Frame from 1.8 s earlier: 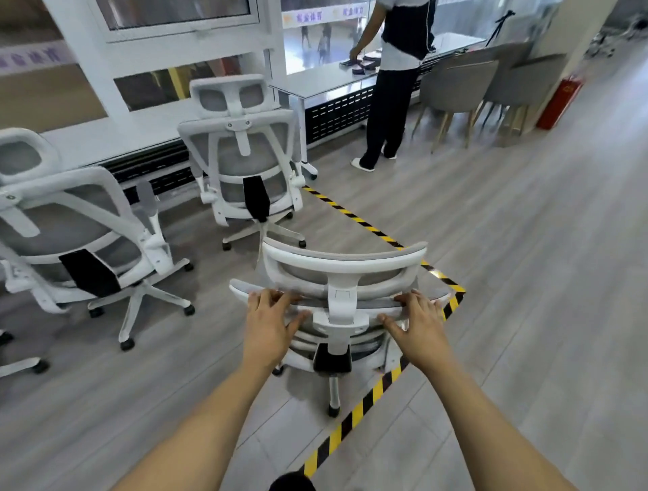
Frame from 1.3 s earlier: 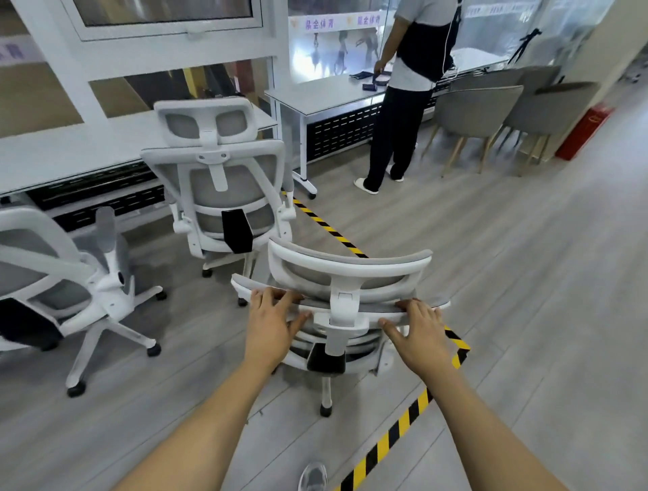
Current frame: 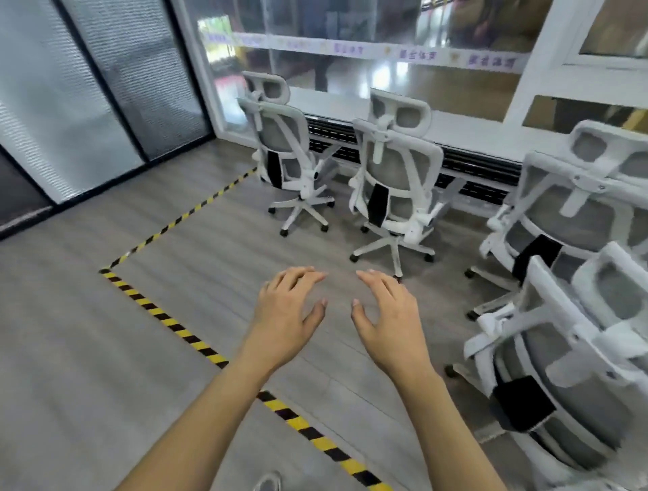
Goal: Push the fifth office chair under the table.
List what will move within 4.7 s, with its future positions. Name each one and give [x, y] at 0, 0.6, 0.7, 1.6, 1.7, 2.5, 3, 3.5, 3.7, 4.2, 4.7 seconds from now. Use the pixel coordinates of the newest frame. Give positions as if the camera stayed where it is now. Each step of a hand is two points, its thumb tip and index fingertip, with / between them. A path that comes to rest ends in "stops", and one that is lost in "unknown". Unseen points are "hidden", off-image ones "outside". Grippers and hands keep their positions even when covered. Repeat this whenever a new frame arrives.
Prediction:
left hand: [314, 298]/[313, 275] outside outside outside outside outside outside outside outside outside outside
right hand: [347, 301]/[349, 274] outside outside outside outside outside outside outside outside outside outside

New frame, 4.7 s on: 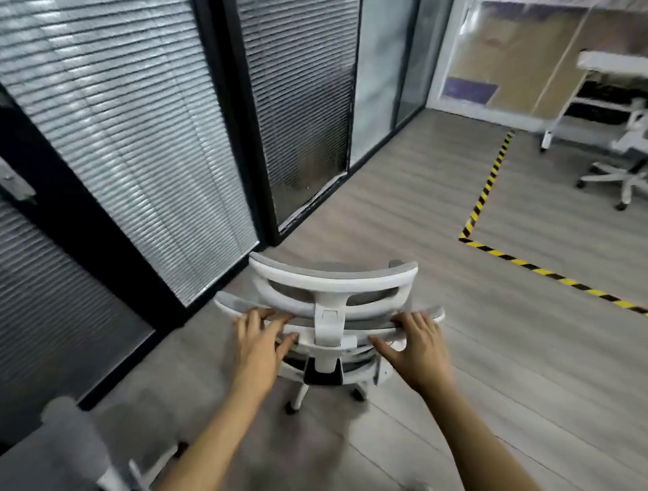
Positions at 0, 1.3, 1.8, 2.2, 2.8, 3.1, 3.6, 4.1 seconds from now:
white office chair with grey mesh: [329, 339] outside outside outside outside outside outside outside
left hand: [292, 335]/[289, 316] outside outside outside outside outside outside outside
right hand: [372, 337]/[392, 327] outside outside outside outside outside outside outside

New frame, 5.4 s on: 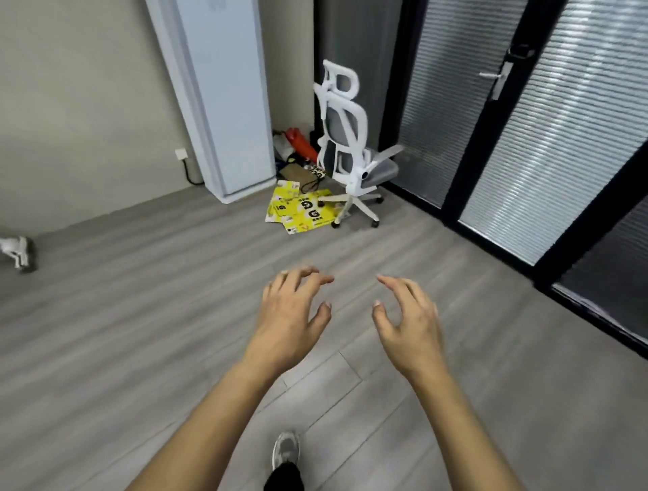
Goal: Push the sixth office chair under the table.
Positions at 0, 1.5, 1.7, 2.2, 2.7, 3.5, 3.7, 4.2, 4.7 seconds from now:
white office chair with grey mesh: [347, 142] [347, 142] [347, 142] [341, 146] [336, 162] [335, 234] [340, 265] [371, 400] outside
left hand: [328, 301]/[331, 279] [294, 78]/[298, 76] [306, 79]/[311, 76] [316, 84]/[320, 88] [318, 94]/[323, 95] [334, 145]/[343, 149] [343, 171]/[351, 173] [397, 279]/[413, 288] outside
right hand: [377, 302]/[378, 277] [321, 84]/[325, 80] [330, 86]/[335, 84] [331, 94]/[341, 101] [312, 107]/[317, 112] [299, 161]/[295, 173] [299, 187]/[297, 208] [329, 314]/[320, 350] outside

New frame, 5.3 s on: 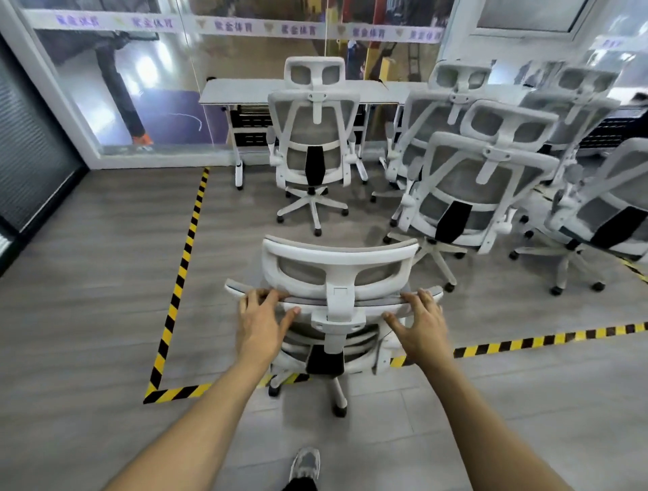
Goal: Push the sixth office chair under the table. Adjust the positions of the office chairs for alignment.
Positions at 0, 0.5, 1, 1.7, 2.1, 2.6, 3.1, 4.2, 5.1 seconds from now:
white office chair with grey mesh: [334, 324] [346, 253] [345, 239] [374, 289] [374, 289] [374, 289] hidden hidden hidden
white office chair with grey mesh: [315, 140] [315, 140] [315, 140] [315, 140] [315, 140] [315, 140] [315, 140] [311, 125] [290, 105]
left hand: [298, 300]/[288, 292] [312, 233]/[313, 218] [298, 218]/[301, 208] [177, 159]/[184, 157] [188, 112]/[194, 114] [222, 83]/[226, 82] [257, 72]/[260, 70] [283, 87]/[277, 89] [268, 83]/[262, 86]
right hand: [386, 305]/[401, 290] [392, 227]/[401, 220] [370, 200]/[371, 193] [227, 162]/[229, 151] [231, 122]/[234, 114] [259, 91]/[261, 84] [293, 79]/[295, 72] [324, 86]/[326, 92] [307, 82]/[311, 84]

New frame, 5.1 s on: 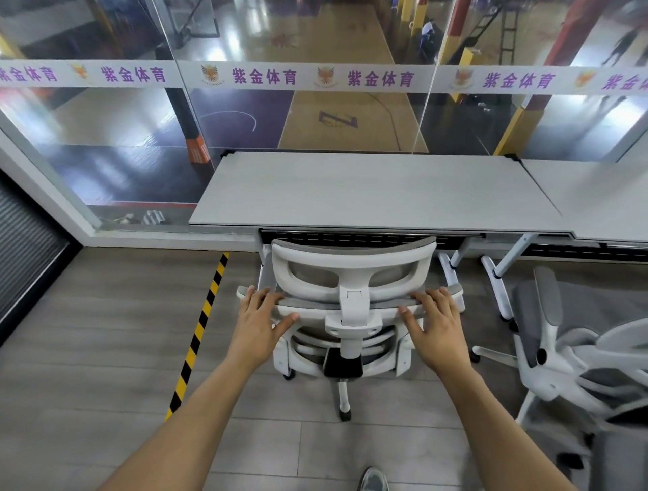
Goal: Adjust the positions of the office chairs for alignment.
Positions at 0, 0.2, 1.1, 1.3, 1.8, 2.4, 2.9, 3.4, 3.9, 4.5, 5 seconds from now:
white office chair with grey mesh: [349, 324] [348, 323] outside stops
white office chair with grey mesh: [597, 364] [597, 364] [597, 364] [597, 364] [597, 364] outside outside outside outside outside [627, 335]
left hand: [295, 314]/[282, 296] [296, 311]/[283, 293] [520, 347]/[522, 320] [623, 359]/[621, 331] outside outside outside outside outside outside outside
right hand: [404, 309]/[412, 296] [404, 305]/[412, 292] [584, 358]/[600, 330] outside outside outside outside outside outside outside outside

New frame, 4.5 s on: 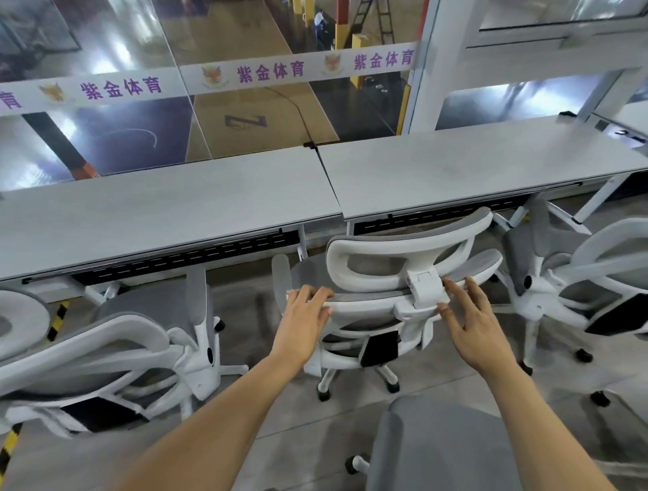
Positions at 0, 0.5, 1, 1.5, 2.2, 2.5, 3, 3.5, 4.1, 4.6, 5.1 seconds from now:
white office chair with grey mesh: [390, 309] [373, 305] [367, 300] stops
white office chair with grey mesh: [592, 278] [592, 278] [592, 278] [592, 278] [592, 278] [592, 278] [592, 278] [592, 278] [637, 273] [626, 285] [626, 275]
left hand: [327, 309]/[331, 297] [333, 319]/[336, 297] outside/[501, 458] unknown
right hand: [441, 306]/[445, 281] [451, 324]/[460, 295] outside unknown

